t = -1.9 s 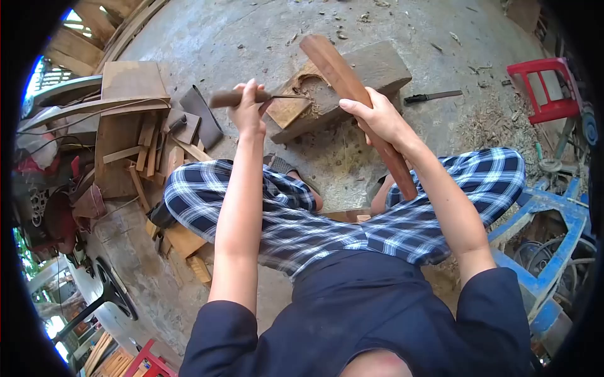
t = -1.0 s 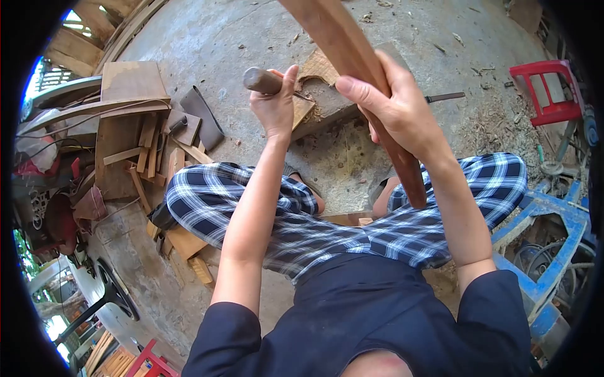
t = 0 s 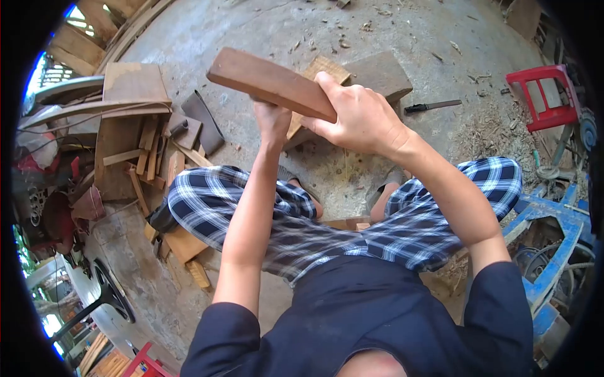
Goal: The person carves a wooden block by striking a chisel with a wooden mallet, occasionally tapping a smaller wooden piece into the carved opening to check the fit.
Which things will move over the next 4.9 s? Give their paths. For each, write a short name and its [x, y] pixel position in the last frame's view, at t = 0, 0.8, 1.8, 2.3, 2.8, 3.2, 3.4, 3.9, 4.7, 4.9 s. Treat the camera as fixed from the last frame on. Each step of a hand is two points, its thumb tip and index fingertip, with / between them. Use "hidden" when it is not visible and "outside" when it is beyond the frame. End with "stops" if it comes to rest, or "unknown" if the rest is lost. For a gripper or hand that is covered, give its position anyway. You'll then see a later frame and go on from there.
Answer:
wooden-handled chisel: [263, 101] [250, 112] [293, 93] [286, 97] [280, 101] [248, 116] [249, 103] [274, 92] [266, 99] [245, 114]
long wooden mallet: [293, 92] [361, 112] [304, 71] [306, 92] [345, 95] [356, 105] [361, 103] [347, 81] [336, 96] [361, 101]
left hand: [291, 89]/[284, 79] [246, 96]/[248, 102] [317, 86]/[311, 85] [312, 90]/[307, 87] [306, 93]/[296, 93] [248, 100]/[249, 106] [260, 85]/[256, 91] [298, 82]/[292, 89] [288, 89]/[280, 87] [248, 95]/[248, 101]
right hand: [307, 118]/[319, 85] [349, 128]/[365, 107] [320, 108]/[338, 70] [325, 119]/[335, 81] [329, 109]/[345, 86] [346, 121]/[363, 103] [349, 119]/[366, 103] [332, 107]/[351, 70] [326, 118]/[343, 93] [346, 117]/[363, 101]

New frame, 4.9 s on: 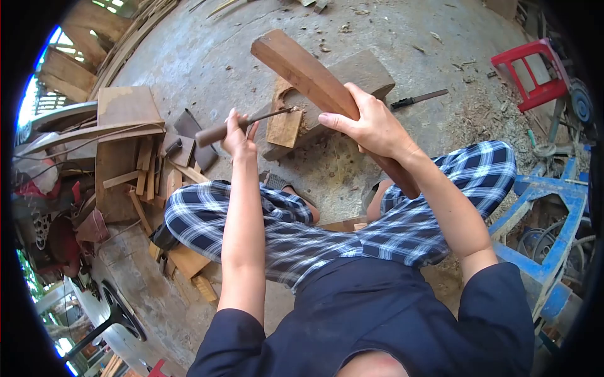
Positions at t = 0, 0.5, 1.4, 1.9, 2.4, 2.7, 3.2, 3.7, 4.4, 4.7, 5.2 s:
wooden-handled chisel: [232, 127] [262, 97] [260, 104] [258, 108] [240, 111] [261, 103] [278, 104] [250, 105] [245, 106] [243, 109] [240, 112]
long wooden mallet: [335, 102] [346, 97] [284, 98] [296, 101] [343, 100] [336, 93] [292, 91] [311, 95] [315, 82] [282, 99] [321, 103]
left hand: [233, 109]/[234, 115] [286, 88]/[280, 93] [298, 94]/[288, 89] [285, 99]/[276, 95] [249, 94]/[246, 97] [284, 92]/[278, 98] [300, 93]/[291, 91] [271, 93]/[266, 94] [262, 91]/[260, 95] [283, 94]/[276, 94] [251, 95]/[250, 101]
right hand: [320, 119]/[339, 101] [330, 114]/[347, 99] [304, 118]/[311, 81] [301, 131]/[314, 98] [328, 121]/[345, 99] [322, 117]/[338, 92] [307, 123]/[321, 86] [307, 121]/[323, 93] [301, 114]/[320, 85] [304, 128]/[311, 94] [310, 126]/[329, 100]

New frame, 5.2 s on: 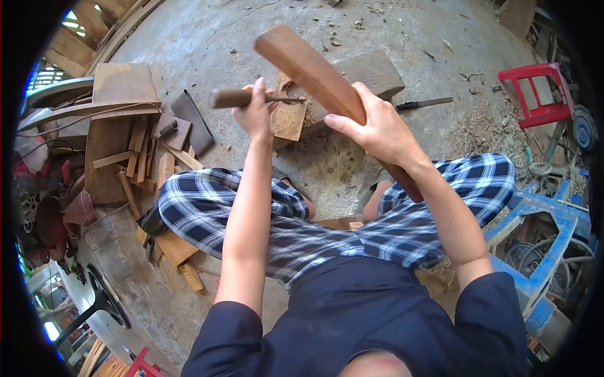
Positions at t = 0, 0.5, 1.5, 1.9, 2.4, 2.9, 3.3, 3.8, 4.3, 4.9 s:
wooden-handled chisel: [247, 98] [253, 91] [276, 98] [245, 95] [287, 89] [308, 91] [266, 91] [265, 86] [289, 87] [265, 93]
long wooden mallet: [340, 99] [361, 105] [304, 89] [355, 100] [353, 74] [337, 70] [350, 92] [352, 103] [334, 47] [330, 91]
left hand: [261, 81]/[258, 87] [271, 75]/[267, 80] [305, 87]/[295, 82] [263, 76]/[259, 81] [311, 80]/[302, 86] [320, 91]/[312, 86] [290, 78]/[283, 81] [290, 77]/[282, 81] [308, 85]/[300, 88] [289, 84]/[282, 83]
right hand: [328, 121]/[348, 96] [347, 120]/[365, 107] [323, 119]/[337, 89] [344, 122]/[361, 102] [339, 106]/[356, 86] [324, 111]/[347, 73] [336, 114]/[356, 93] [341, 124]/[359, 105] [325, 89]/[349, 53] [319, 113]/[338, 88]

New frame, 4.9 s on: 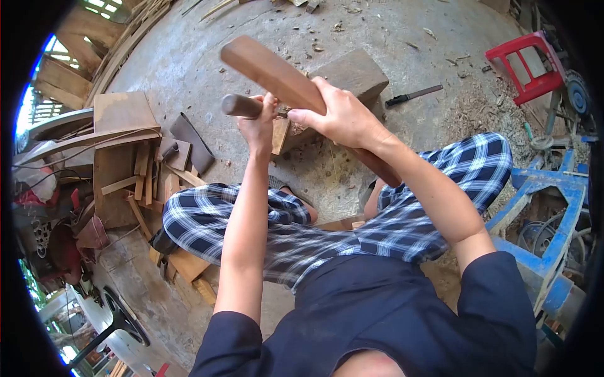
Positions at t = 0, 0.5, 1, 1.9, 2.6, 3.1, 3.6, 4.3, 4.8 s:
wooden-handled chisel: [250, 107] [228, 116] [245, 80] [234, 72] [265, 74] [268, 75] [305, 89] [282, 86] [264, 83]
long wooden mallet: [304, 97] [343, 112] [349, 112] [352, 102] [346, 111] [342, 107] [328, 82] [332, 92] [343, 98]
left hand: [270, 96]/[265, 96] [223, 96]/[230, 103] [264, 87]/[255, 92] [257, 58]/[254, 63] [289, 67]/[281, 77] [292, 68]/[285, 77] [320, 85]/[309, 78] [302, 80]/[291, 80] [284, 71]/[278, 79]
right hand: [294, 119]/[313, 93] [327, 116]/[337, 107] [336, 119]/[346, 115] [343, 111]/[352, 113] [337, 125]/[350, 122] [332, 122]/[345, 121] [323, 110]/[342, 93] [320, 115]/[338, 104] [332, 122]/[347, 113]

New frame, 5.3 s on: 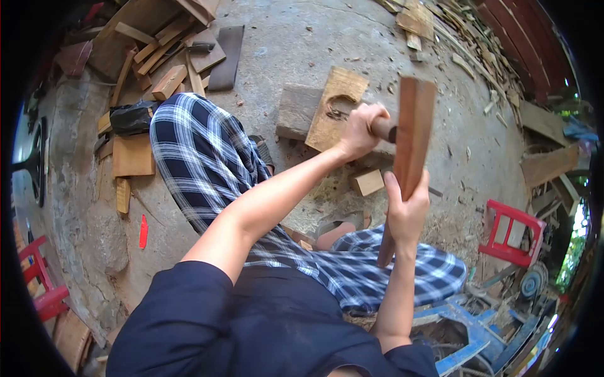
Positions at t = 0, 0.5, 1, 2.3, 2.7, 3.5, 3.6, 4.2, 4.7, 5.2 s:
wooden-handled chisel: [379, 127] [360, 71] [381, 100] [329, 65] [353, 75] [376, 116] [376, 117] [368, 81] [379, 111] [361, 86]
long wooden mallet: [410, 160] [419, 164] [458, 161] [417, 174] [419, 163] [424, 140] [411, 139] [412, 163] [413, 145] [411, 156]
left hand: [385, 129]/[386, 120] [383, 86]/[373, 83] [398, 112]/[390, 104] [356, 66]/[344, 65] [378, 85]/[366, 85] [382, 122]/[379, 112] [384, 124]/[385, 113] [389, 97]/[378, 93] [394, 115]/[390, 108] [382, 99]/[374, 98]
right hand: [392, 174]/[409, 171] [400, 172]/[407, 170] [430, 173]/[442, 165] [398, 181]/[404, 178] unknown

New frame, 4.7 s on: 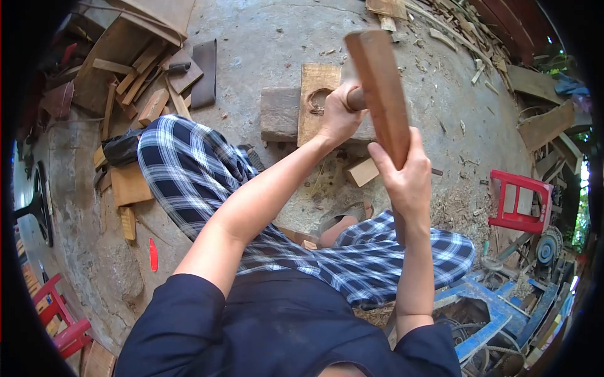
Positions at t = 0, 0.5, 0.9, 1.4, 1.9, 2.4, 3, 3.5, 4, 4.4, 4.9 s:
wooden-handled chisel: [355, 99] [331, 77] [330, 71] [360, 108] [324, 80] [322, 73] [352, 101] [361, 116] [325, 64] [338, 69] [346, 79]
long wooden mallet: [391, 127] [391, 139] [390, 148] [398, 131] [389, 147] [391, 158] [453, 133] [436, 126] [393, 149] [393, 156] [429, 128]
left hand: [371, 101]/[365, 94] [355, 87]/[346, 87] [354, 82]/[344, 81] [372, 114]/[369, 102] [350, 93]/[342, 87] [349, 87]/[336, 82] [371, 106]/[362, 106] [365, 120]/[366, 112] [350, 72]/[342, 68] [357, 83]/[350, 77] [363, 92]/[353, 90]
right hand: [373, 142]/[397, 129] [371, 147]/[387, 144] [374, 156]/[386, 158] [382, 147]/[405, 136] [369, 161]/[385, 154] [375, 165]/[385, 162] [417, 158]/[437, 143] [396, 160]/[419, 150] [373, 158]/[384, 157] [374, 167]/[382, 166] [401, 148]/[416, 139]

